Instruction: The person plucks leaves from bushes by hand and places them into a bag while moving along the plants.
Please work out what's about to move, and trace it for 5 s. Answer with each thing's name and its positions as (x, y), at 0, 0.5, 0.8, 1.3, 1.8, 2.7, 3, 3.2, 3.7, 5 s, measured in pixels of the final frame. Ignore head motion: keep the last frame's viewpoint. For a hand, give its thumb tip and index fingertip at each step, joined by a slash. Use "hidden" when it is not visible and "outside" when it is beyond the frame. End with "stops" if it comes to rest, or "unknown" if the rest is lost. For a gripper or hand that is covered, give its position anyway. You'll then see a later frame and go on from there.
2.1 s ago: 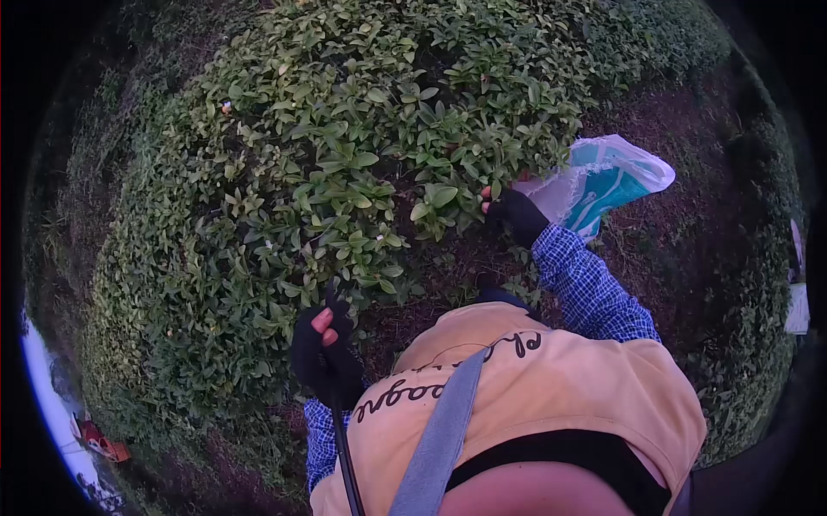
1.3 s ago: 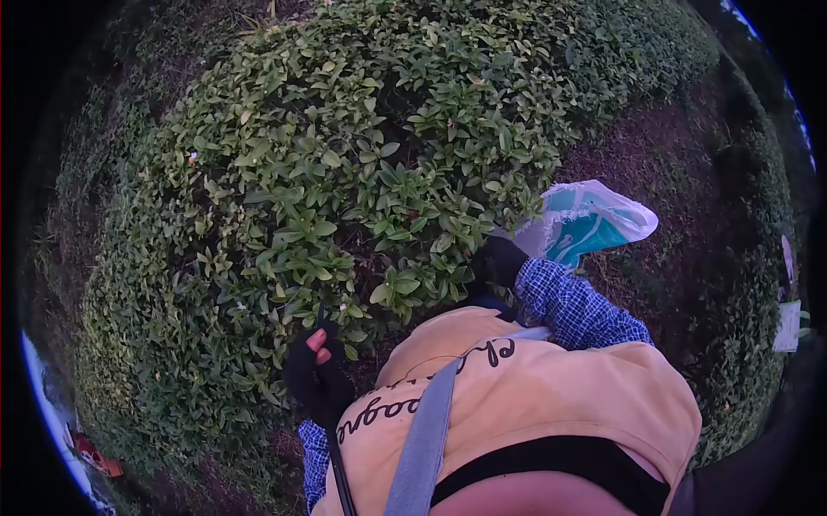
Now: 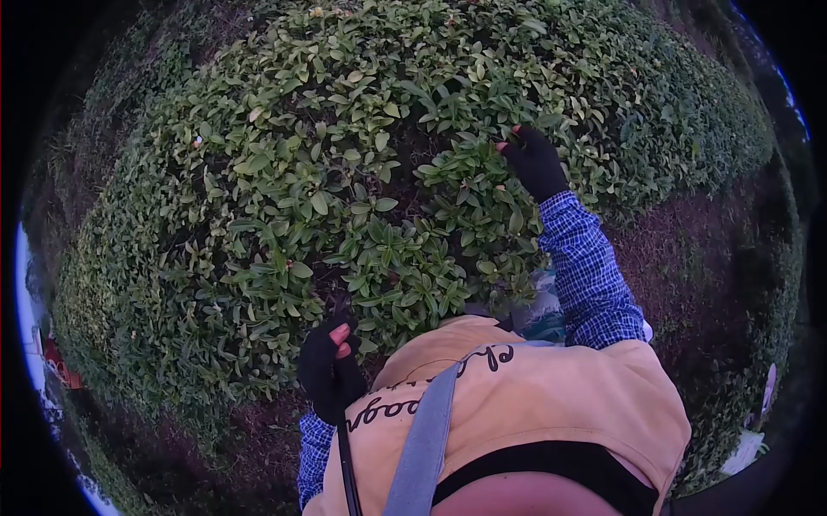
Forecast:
thin black rod: (345, 451) (360, 460) (365, 459) (361, 462) (362, 461) (364, 466) (370, 467) (366, 472) (344, 463) (335, 468)
sprig of green leaves: (437, 102) (437, 102) (437, 102) (437, 102) (437, 102) (437, 102) (417, 107) (404, 123) (511, 235) hidden
left hand: (336, 342)/(338, 330) (348, 359)/(344, 344) (352, 358)/(347, 344) (348, 366)/(341, 351) (355, 361)/(347, 346) (340, 370)/(336, 357) (345, 366)/(344, 354) (336, 374)/(336, 362) (325, 363)/(325, 352) (331, 370)/(329, 355)
right hand: (502, 146)/(519, 124) (491, 181)/(494, 163) (535, 146)/(533, 136) (535, 135)/(532, 129) (562, 156)/(561, 141) (503, 111)/(506, 105) (441, 112)/(434, 96) (423, 125)/(416, 106) (540, 236)/(539, 231) (562, 350)/(554, 342)

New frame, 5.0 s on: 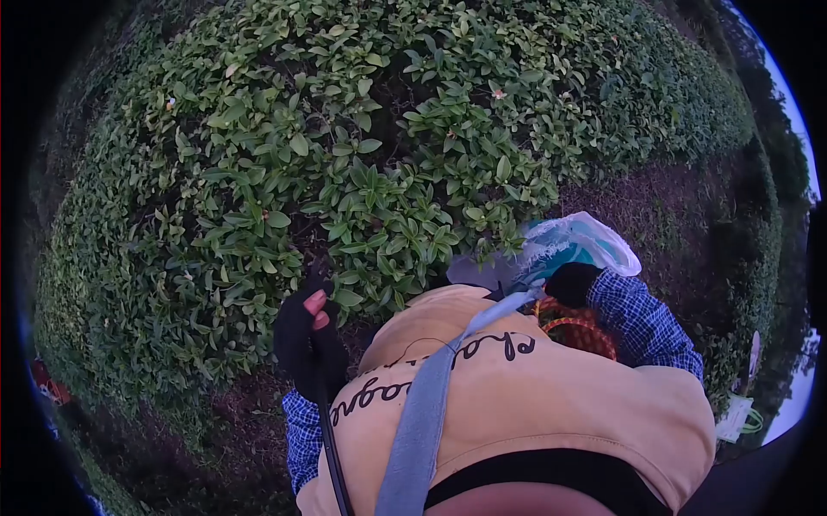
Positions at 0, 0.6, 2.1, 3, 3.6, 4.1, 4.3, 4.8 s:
thin black rod: (328, 436) (344, 447) (360, 455) (382, 468) (365, 485) (333, 515) outside outside
left hand: (317, 315)/(314, 297) (330, 326)/(330, 311) (328, 338)/(322, 322) (340, 357)/(335, 344) (325, 378)/(319, 365) (294, 425)/(291, 418) (291, 435)/(281, 431) (289, 445)/(281, 443)
right hand: (557, 299)/(548, 292) (488, 144)/(498, 130) (429, 118)/(422, 111) (412, 177)/(405, 161) (405, 252)/(407, 232) (358, 257)/(358, 236) (372, 281)/(378, 250) (398, 299)/(391, 285)

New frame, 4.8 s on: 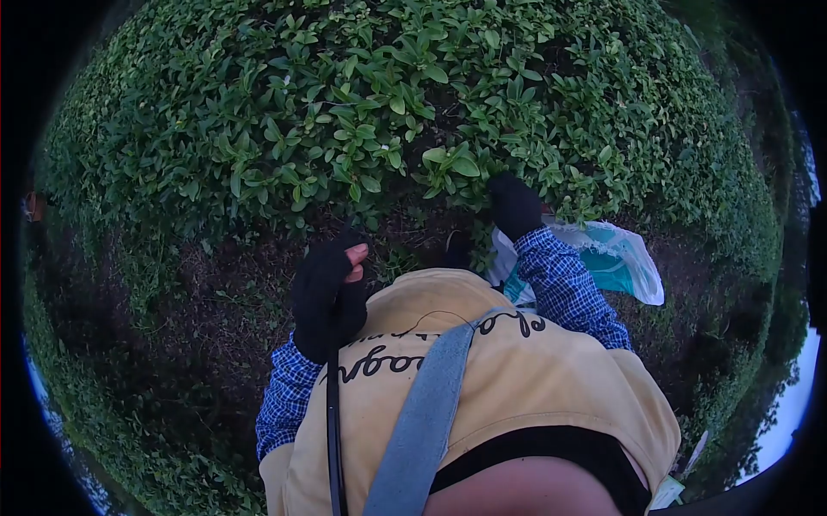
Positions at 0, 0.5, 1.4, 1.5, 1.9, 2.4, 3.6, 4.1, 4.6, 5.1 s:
thin black rod: (332, 409) (322, 422) (320, 448) (318, 451) (313, 463) (311, 480) (272, 381) (278, 307) (247, 293) (255, 307)
left hand: (349, 267)/(356, 250) (337, 286)/(342, 273) (325, 324)/(327, 316) (320, 328)/(319, 321) (297, 349)/(293, 343) (279, 376)/(273, 372) (262, 238)/(257, 221) (291, 168)/(292, 153) (267, 157)/(270, 143) (264, 166)/(266, 153)
right hand: (491, 203)/(491, 187) (474, 206)/(480, 193) (454, 170)/(446, 149) (453, 166)/(445, 146) (418, 177)/(418, 158) (353, 182)/(348, 163) (436, 67)/(433, 60) (431, 65)/(424, 55) outside (424, 27)/(422, 26)

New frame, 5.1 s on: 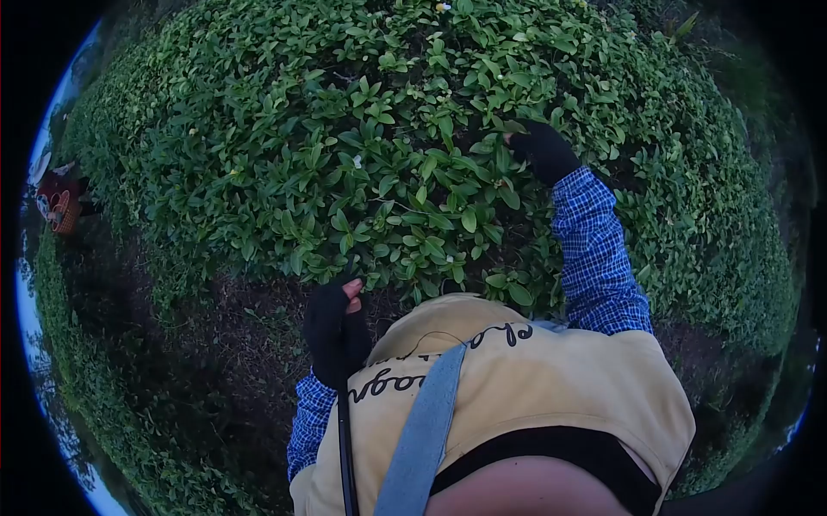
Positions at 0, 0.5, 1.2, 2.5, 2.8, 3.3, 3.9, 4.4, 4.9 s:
thin black rod: (344, 432) (346, 437) (340, 436) (337, 438) (338, 437) (346, 452) (340, 448) (294, 448) (265, 448)
left hand: (347, 299)/(350, 285) (350, 306)/(350, 293) (354, 309)/(354, 298) (345, 318)/(347, 305) (343, 317)/(345, 304) (344, 321)/(345, 308) (337, 318)/(337, 306) (300, 335)/(296, 325) (279, 350)/(275, 342)
right hand: (510, 140)/(506, 130) (446, 164)/(445, 138) (444, 207)/(448, 173) (499, 179)/(500, 171) (528, 171)/(528, 154) (529, 122)/(525, 103) (428, 215)/(410, 201) (404, 314)/(382, 302) (430, 219)/(429, 199)

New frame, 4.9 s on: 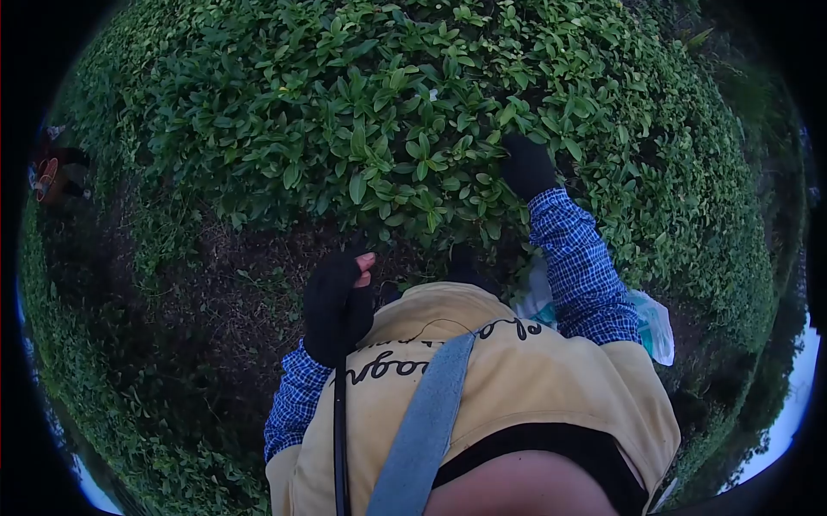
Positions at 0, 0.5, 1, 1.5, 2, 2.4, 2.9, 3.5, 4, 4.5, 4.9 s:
thin black rod: (340, 413) (310, 419) (301, 421) (294, 427) (285, 426) (281, 414) (281, 429) (281, 450) (282, 459) (282, 439) (269, 407)
left hand: (361, 276)/(366, 262) (332, 284)/(337, 273) (318, 291)/(320, 279) (301, 297)/(302, 286) (291, 304)/(293, 291) (296, 293)/(297, 280) (293, 301)/(294, 288) (268, 336)/(265, 326) (257, 351)/(252, 344) (255, 320)/(252, 309) (256, 271)/(250, 255)
right hand: (504, 159)/(502, 141) (506, 175)/(513, 153) (493, 190)/(496, 171) (433, 224)/(437, 196) (456, 225)/(456, 209) (556, 384)/(552, 379) (470, 274)/(467, 269) (378, 166)/(386, 151) (380, 184)/(379, 170) (362, 183)/(351, 175) (374, 179)/(362, 168)

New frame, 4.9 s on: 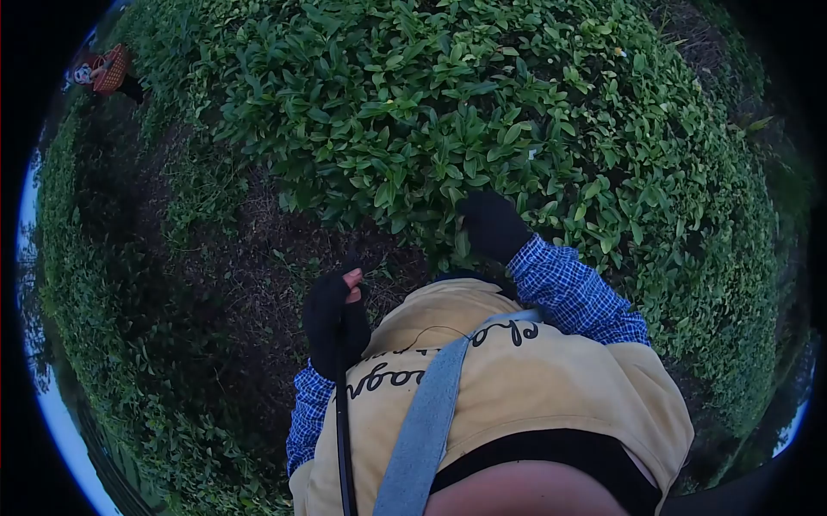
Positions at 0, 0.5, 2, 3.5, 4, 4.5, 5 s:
thin black rod: (342, 423) (365, 400) (363, 383) (364, 390) (366, 395) (368, 404) (372, 410)
left hand: (351, 290)/(352, 275) (369, 258)/(371, 243) (374, 237)/(372, 226) (372, 244)/(375, 233) (370, 250)/(374, 237) (366, 260)/(369, 246) (368, 269)/(371, 256)
right hand: (468, 221)/(459, 208) (504, 142)/(509, 141) (559, 90)/(561, 79) (513, 86)/(521, 70) (499, 85)/(491, 68) (489, 93)/(488, 85) (507, 73)/(505, 56)

